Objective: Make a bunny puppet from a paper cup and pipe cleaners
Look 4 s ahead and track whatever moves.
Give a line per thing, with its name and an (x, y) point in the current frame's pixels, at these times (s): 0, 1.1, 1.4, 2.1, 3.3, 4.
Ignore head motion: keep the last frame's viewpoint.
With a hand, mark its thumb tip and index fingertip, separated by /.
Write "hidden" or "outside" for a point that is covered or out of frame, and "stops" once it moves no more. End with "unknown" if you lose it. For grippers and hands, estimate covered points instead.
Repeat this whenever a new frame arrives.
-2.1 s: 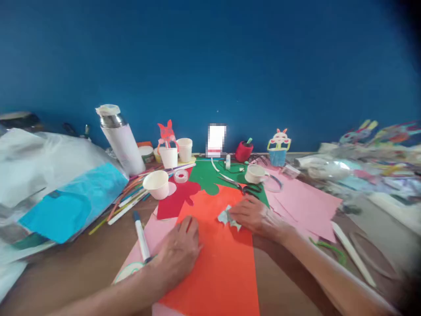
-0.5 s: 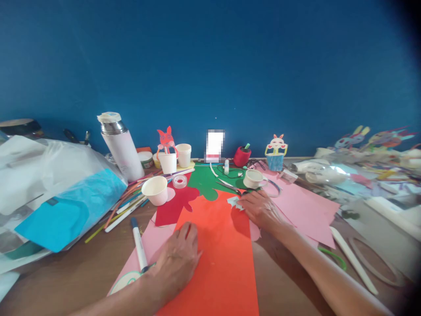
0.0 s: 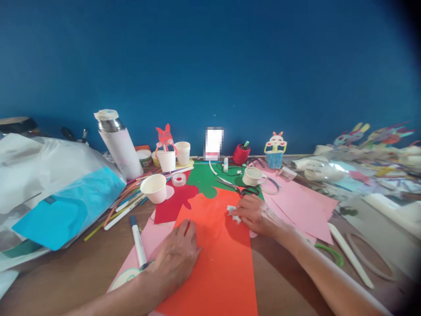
light teal paper scrap: (234, 213) (262, 216) stops
left hand: (196, 246)/(196, 231) (185, 217)/(192, 219) (189, 231)/(190, 222) (185, 236)/(184, 234) (186, 235)/(188, 233) (191, 231)/(195, 231)
right hand: (242, 214)/(232, 217) (265, 209)/(262, 210) (255, 203)/(251, 205) (210, 224)/(206, 228) (194, 239)/(193, 231) (228, 196)/(225, 199)

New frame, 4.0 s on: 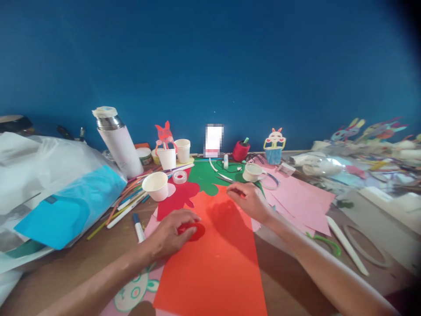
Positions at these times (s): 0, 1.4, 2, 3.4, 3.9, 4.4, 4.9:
large orange paper sheet: (209, 253) hidden (189, 253) stops
orange paper circle: (196, 231) hidden hidden hidden (183, 245) stops
pink paper circle: (255, 225) (251, 221) (249, 222) (198, 233) stops
white paper cup: (156, 186) (156, 186) (156, 186) (156, 186) (156, 186) (154, 187) (144, 193)
right hand: (230, 192)/(226, 194) (251, 210)/(248, 212) (252, 214)/(249, 215) (206, 258)/(202, 243) stops

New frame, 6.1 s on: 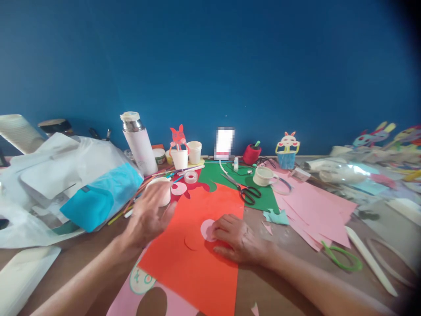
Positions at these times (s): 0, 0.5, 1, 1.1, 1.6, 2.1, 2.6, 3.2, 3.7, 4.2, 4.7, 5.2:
white paper cup: (160, 190) (160, 190) (160, 190) (160, 190) (160, 190) (160, 190) (160, 190) (163, 189) (172, 195) (184, 207) (185, 207) (190, 208)
left hand: (175, 206)/(175, 184) (197, 211)/(190, 196) (199, 206)/(189, 194) (199, 205)/(188, 194) (198, 206)/(191, 198) (196, 201)/(195, 189) (144, 175)/(147, 163) (168, 194)/(157, 174) (179, 204)/(170, 180) (185, 218)/(186, 189) (184, 218)/(187, 189) (190, 222)/(189, 192)
right hand: (216, 250)/(214, 241) (216, 250)/(213, 239) (215, 250)/(213, 240) (216, 250)/(213, 239) (215, 248)/(213, 239) (216, 248)/(213, 239) (216, 249)/(214, 240) (218, 247)/(214, 239) (223, 229)/(219, 229) (251, 190)/(245, 186) (248, 192)/(248, 188) (242, 197)/(237, 192)

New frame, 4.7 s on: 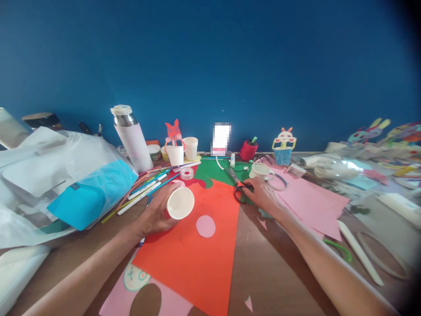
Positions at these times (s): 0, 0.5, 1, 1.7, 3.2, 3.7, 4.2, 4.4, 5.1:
white paper cup: (180, 204) (184, 205) (186, 205) (194, 216) (188, 204) (189, 211) (192, 211) stops
black-handled scissors: (239, 184) (230, 188) (237, 189) (228, 204) (247, 222) (237, 234) (233, 231) (228, 231) (228, 234)
left hand: (179, 215)/(182, 186) (185, 219)/(184, 188) (181, 220)/(186, 187) (190, 237)/(200, 208) (175, 194)/(185, 192) (179, 195)/(188, 195) (182, 197)/(190, 197) (182, 197)/(190, 197) (183, 197)/(190, 193)
right hand: (244, 188)/(244, 184) (238, 193)/(233, 188) (238, 192)/(235, 196) (224, 206)/(226, 210) (232, 218)/(221, 207) (227, 247)/(209, 218) (219, 229)/(215, 223) (216, 234)/(209, 212) (218, 232)/(206, 221)

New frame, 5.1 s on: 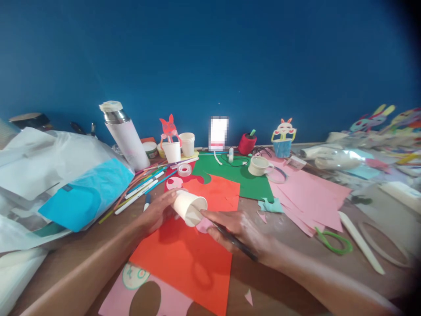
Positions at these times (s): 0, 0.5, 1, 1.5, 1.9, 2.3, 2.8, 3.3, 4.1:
white paper cup: (189, 208) (191, 207) (189, 208) (191, 209) (190, 210) (190, 212) (190, 208) (166, 203) (190, 198)
black-handled scissors: (224, 231) (212, 227) (212, 227) (215, 226) (214, 226) (214, 227) (214, 228) (221, 200) (210, 214)
left hand: (179, 194)/(186, 190) (182, 194)/(190, 191) (180, 192)/(189, 192) (184, 191)/(192, 195) (186, 193)/(195, 197) (189, 195)/(197, 200) (181, 192)/(190, 193) (167, 187)/(181, 184) (178, 190)/(186, 190)
right hand: (215, 229)/(203, 218) (214, 230)/(201, 213) (219, 227)/(205, 216) (222, 231)/(208, 218) (222, 229)/(210, 221) (222, 233)/(207, 221) (223, 227)/(206, 214) (226, 204)/(216, 192) (210, 216)/(208, 199)

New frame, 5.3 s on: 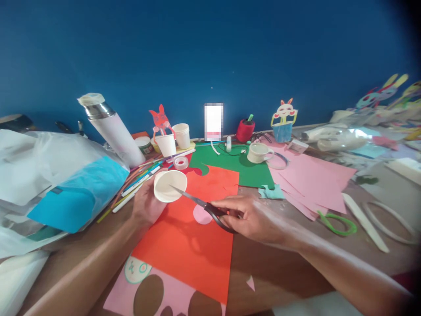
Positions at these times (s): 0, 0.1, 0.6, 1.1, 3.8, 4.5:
white paper cup: (170, 186) (174, 188) (185, 191) (185, 191) hidden (190, 187)
black-handled scissors: (208, 207) (206, 208) (208, 206) (208, 207) (206, 196) (209, 200)
left hand: (160, 177)/(166, 169) (163, 178)/(169, 169) (173, 179)/(181, 177) (174, 178)/(182, 176) unknown
right hand: (226, 215)/(209, 206) (222, 217)/(206, 211) (217, 211)/(210, 207) (218, 211)/(209, 208) (220, 201)/(207, 194) (212, 201)/(205, 204)

